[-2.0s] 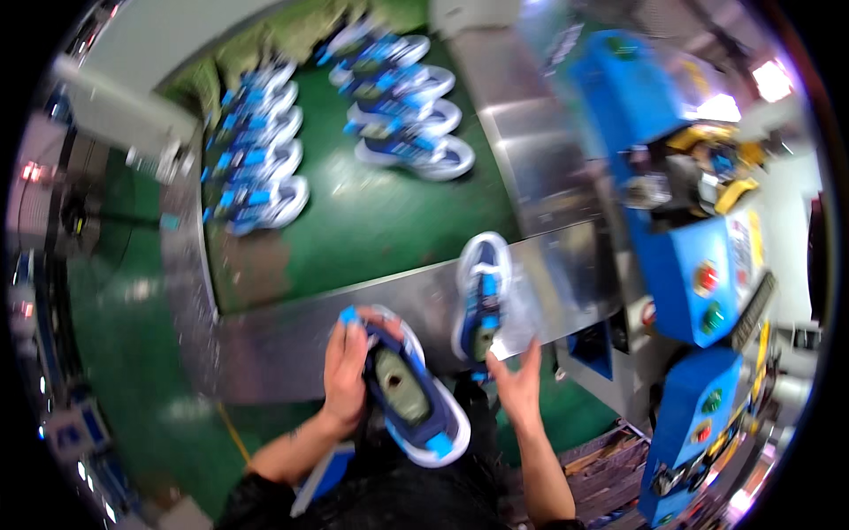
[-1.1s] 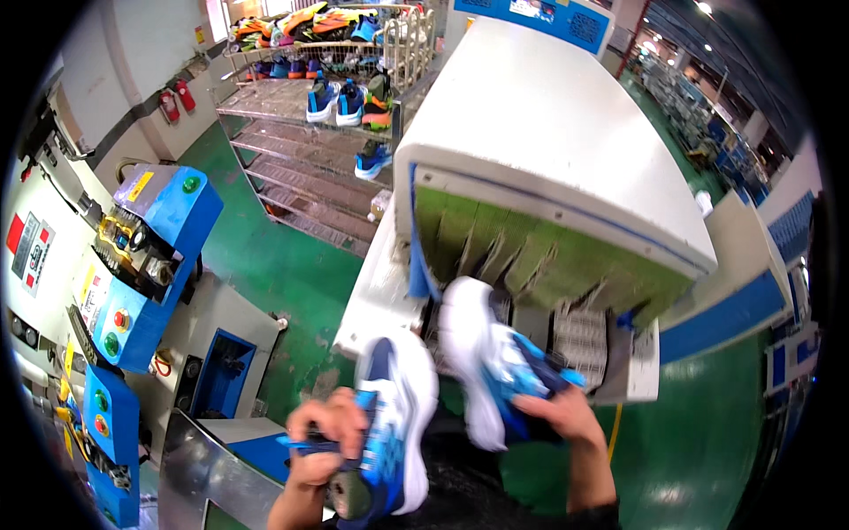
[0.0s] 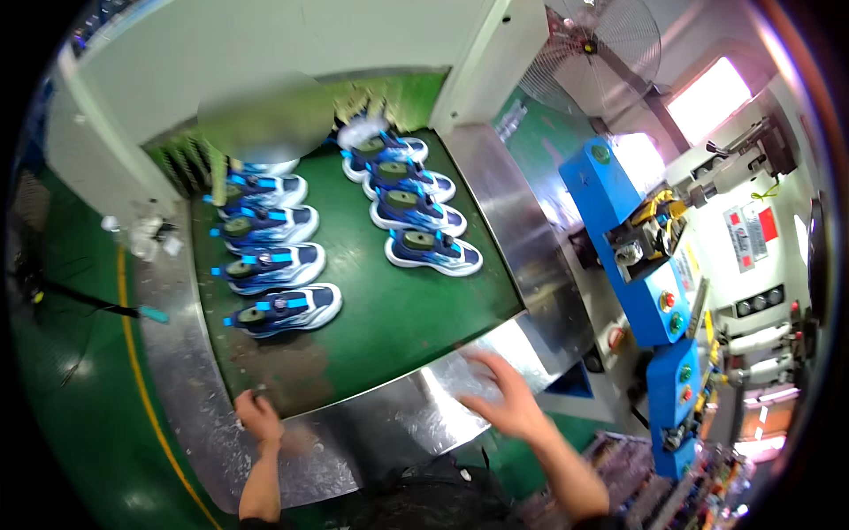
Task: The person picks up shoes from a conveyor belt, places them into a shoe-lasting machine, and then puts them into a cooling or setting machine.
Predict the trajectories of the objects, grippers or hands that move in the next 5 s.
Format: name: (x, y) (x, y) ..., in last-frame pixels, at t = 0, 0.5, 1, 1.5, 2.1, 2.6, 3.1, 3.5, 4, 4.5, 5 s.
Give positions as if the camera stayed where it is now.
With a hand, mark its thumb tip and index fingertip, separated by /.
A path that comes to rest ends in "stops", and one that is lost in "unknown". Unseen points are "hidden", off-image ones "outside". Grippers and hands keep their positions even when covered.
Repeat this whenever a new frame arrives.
blue and white sneaker: (285, 310) (321, 365) (397, 365) (652, 435) (642, 483) (691, 402) (687, 379) (711, 436) stops
blue and white sneaker: hidden hidden hidden (713, 405) (684, 386) (704, 409) (617, 398) (601, 392) (608, 404) (556, 347) (556, 335)
blue and white sneaker: (434, 252) (434, 252) (434, 252) (434, 252) (434, 252) (434, 252) (434, 252) (434, 252) (434, 252) (434, 252) (487, 247)
left hand: (269, 398)/(262, 390) (268, 392)/(266, 389) (416, 376)/(431, 357) (660, 437)/(659, 413) (680, 389)/(683, 364) (683, 425)/(670, 398) (599, 420)/(576, 417) (582, 388)/(570, 386) (592, 405)/(576, 387) (548, 381)/(531, 345) (382, 333)/(383, 326)
right hand: (455, 402)/(462, 360) (316, 365)/(312, 332) (537, 455)/(560, 406) (653, 460)/(643, 448) (650, 491)/(649, 489) (703, 399)/(695, 397) (678, 382)/(687, 384) (688, 390)/(697, 385) (619, 394)/(626, 382) (594, 379)/(595, 365) (500, 257)/(501, 231)

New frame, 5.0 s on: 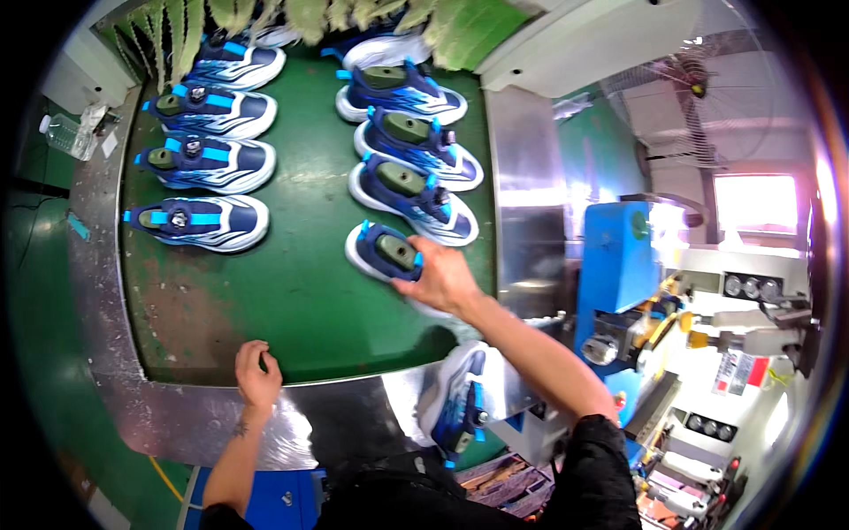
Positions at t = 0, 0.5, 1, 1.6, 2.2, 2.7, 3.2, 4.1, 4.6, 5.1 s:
blue and white sneaker: (455, 401) (455, 401) (455, 401) (455, 401) (455, 401) (455, 401) (455, 401) (492, 486) hidden hidden
blue and white sneaker: (398, 265) (389, 479) (600, 456) (637, 408) (637, 295) (648, 309) stops
blue and white sneaker: (660, 307) (660, 307) (660, 307) (670, 301) (465, 268) (580, 343) (595, 498) outside hidden hidden
left hand: (268, 363)/(267, 356) outside/(424, 442) (629, 392)/(629, 357) (678, 293)/(663, 275) (458, 293)/(437, 284) (562, 373)/(550, 347) outside/(580, 517) outside/(519, 512) unknown
right hand: (401, 299)/(413, 257) outside/(533, 507) (601, 490)/(605, 463) (656, 428)/(649, 422) (649, 288)/(656, 300) (625, 412)/(654, 398) (582, 523)/(570, 492) (502, 504)/(500, 483) unknown

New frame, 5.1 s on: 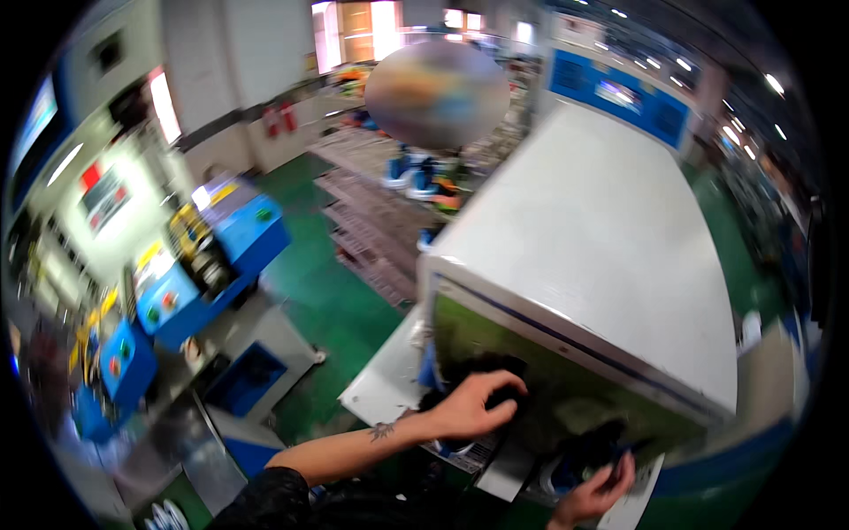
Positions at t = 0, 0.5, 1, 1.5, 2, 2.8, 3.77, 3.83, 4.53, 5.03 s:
blue and white sneaker: (297, 203) (297, 203) (297, 203) (297, 203) (297, 203) (266, 252) (255, 361) (253, 362) (253, 364) (246, 446)
blue and white sneaker: outside outside outside (219, 522) (178, 396) (354, 220) (261, 208) (260, 210) (246, 194) (246, 194)
left hand: (506, 408)/(517, 391) (250, 521)/(249, 518) outside outside (199, 402)/(193, 398) (265, 203)/(246, 203) (249, 362)/(254, 378) (247, 364)/(251, 377) (238, 357)/(236, 364) (254, 436)/(240, 457)
right hand: (601, 462)/(619, 451) (222, 481)/(222, 478) outside (212, 517)/(202, 517) (199, 382)/(189, 363) (365, 225)/(368, 229) (258, 211)/(265, 197) (256, 211)/(264, 197) (198, 273)/(193, 270) (164, 261)/(162, 259)

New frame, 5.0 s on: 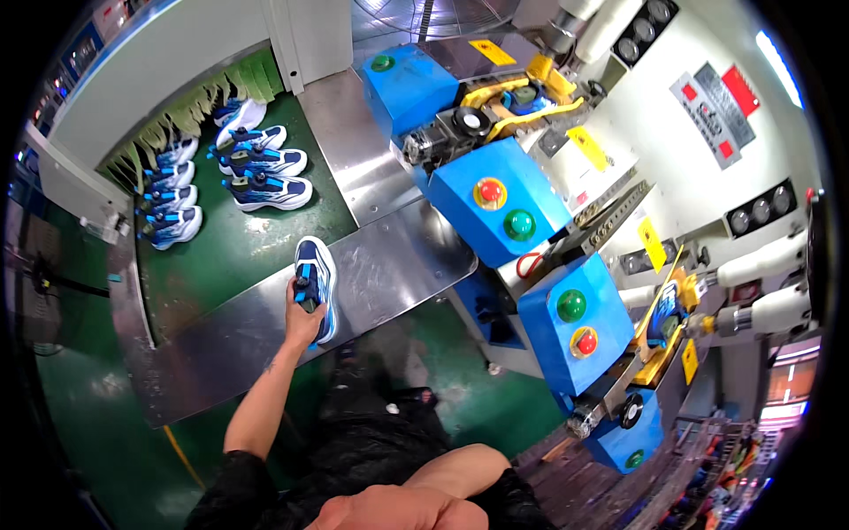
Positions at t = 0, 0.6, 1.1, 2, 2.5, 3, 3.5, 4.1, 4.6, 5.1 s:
blue and white sneaker: (525, 99) (525, 99) (525, 99) (525, 99) (526, 112) (343, 96) (347, 121) (426, 207) (231, 295) (201, 259)
blue and white sneaker: (269, 192) (269, 192) (211, 230) (464, 255) (505, 198) (528, 123) (525, 113) stops
left hand: (324, 306)/(298, 278) (215, 314)/(214, 307) (213, 284)/(217, 287) (425, 161)/(420, 144) (524, 100)/(524, 98) (287, 127)/(297, 132) (298, 166)/(299, 162) (365, 274)/(359, 232) (212, 282)/(232, 277) (184, 227)/(204, 234)
right hand: outside (288, 205)/(293, 171) (209, 242)/(227, 238) (476, 302)/(488, 282) (506, 222)/(522, 222) (533, 110)/(551, 120) (519, 98)/(542, 109) (432, 267)/(438, 240) (328, 326)/(356, 315) (296, 309)/(315, 304)

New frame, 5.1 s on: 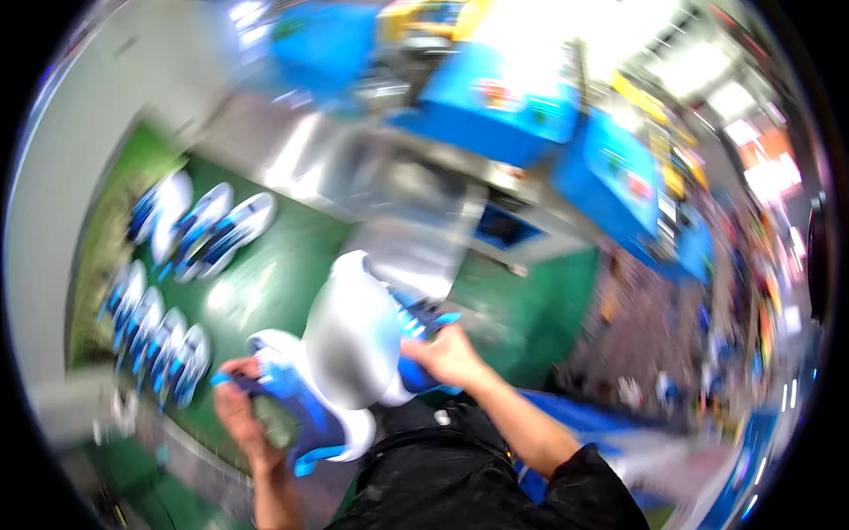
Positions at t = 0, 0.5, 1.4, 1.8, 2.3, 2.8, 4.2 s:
blue and white sneaker: (391, 331) outside hidden hidden hidden hidden hidden
blue and white sneaker: (305, 404) outside hidden hidden hidden hidden hidden
blue and white sneaker: (672, 138) (672, 138) (672, 138) (672, 138) (672, 138) (672, 138) (691, 183)
blue and white sneaker: (186, 367) (186, 367) (186, 367) (197, 375) (271, 414) (344, 340) (670, 180)
left hand: (224, 385)/(246, 368) outside/(596, 521) (349, 376)/(346, 370) (271, 454)/(269, 453) (236, 420)/(248, 411) (373, 385)/(373, 306) (668, 227)/(623, 188)
right hand: (397, 348)/(402, 327) outside (498, 448)/(496, 443) (203, 379)/(175, 357) (272, 428)/(257, 387) (420, 412)/(428, 343) (680, 174)/(671, 176)

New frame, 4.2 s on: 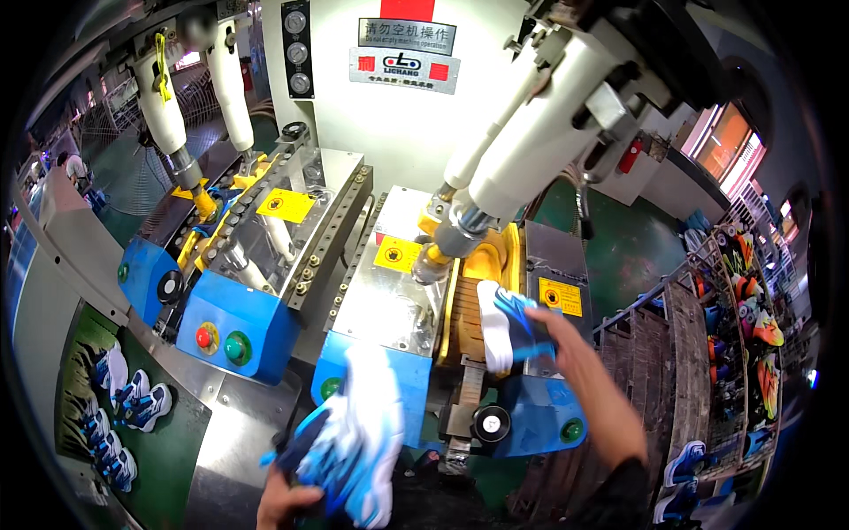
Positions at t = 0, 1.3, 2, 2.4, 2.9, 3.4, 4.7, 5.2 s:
blue and white sneaker: (348, 444) (269, 480) (218, 476) (224, 498) stops
blue and white sneaker: (219, 219) (219, 219) (219, 219) (219, 219) (219, 219) (219, 219) (202, 296) (158, 410)
blue and white sneaker: (511, 326) (439, 300) (439, 300) (439, 300) (439, 300) (439, 300) hidden hidden
blue and white sneaker: (150, 407) (150, 407) (150, 407) (150, 407) (156, 434) (143, 525) (259, 249) (311, 222)
left hand: (322, 493)/(317, 426) (257, 493)/(262, 489) (245, 495)/(223, 475) (180, 517)/(174, 513) outside/(178, 529) unknown
right hand: (526, 312)/(515, 317) (277, 397)/(272, 377) (377, 355)/(412, 326) (166, 455)/(152, 428) (131, 446)/(129, 413) unknown

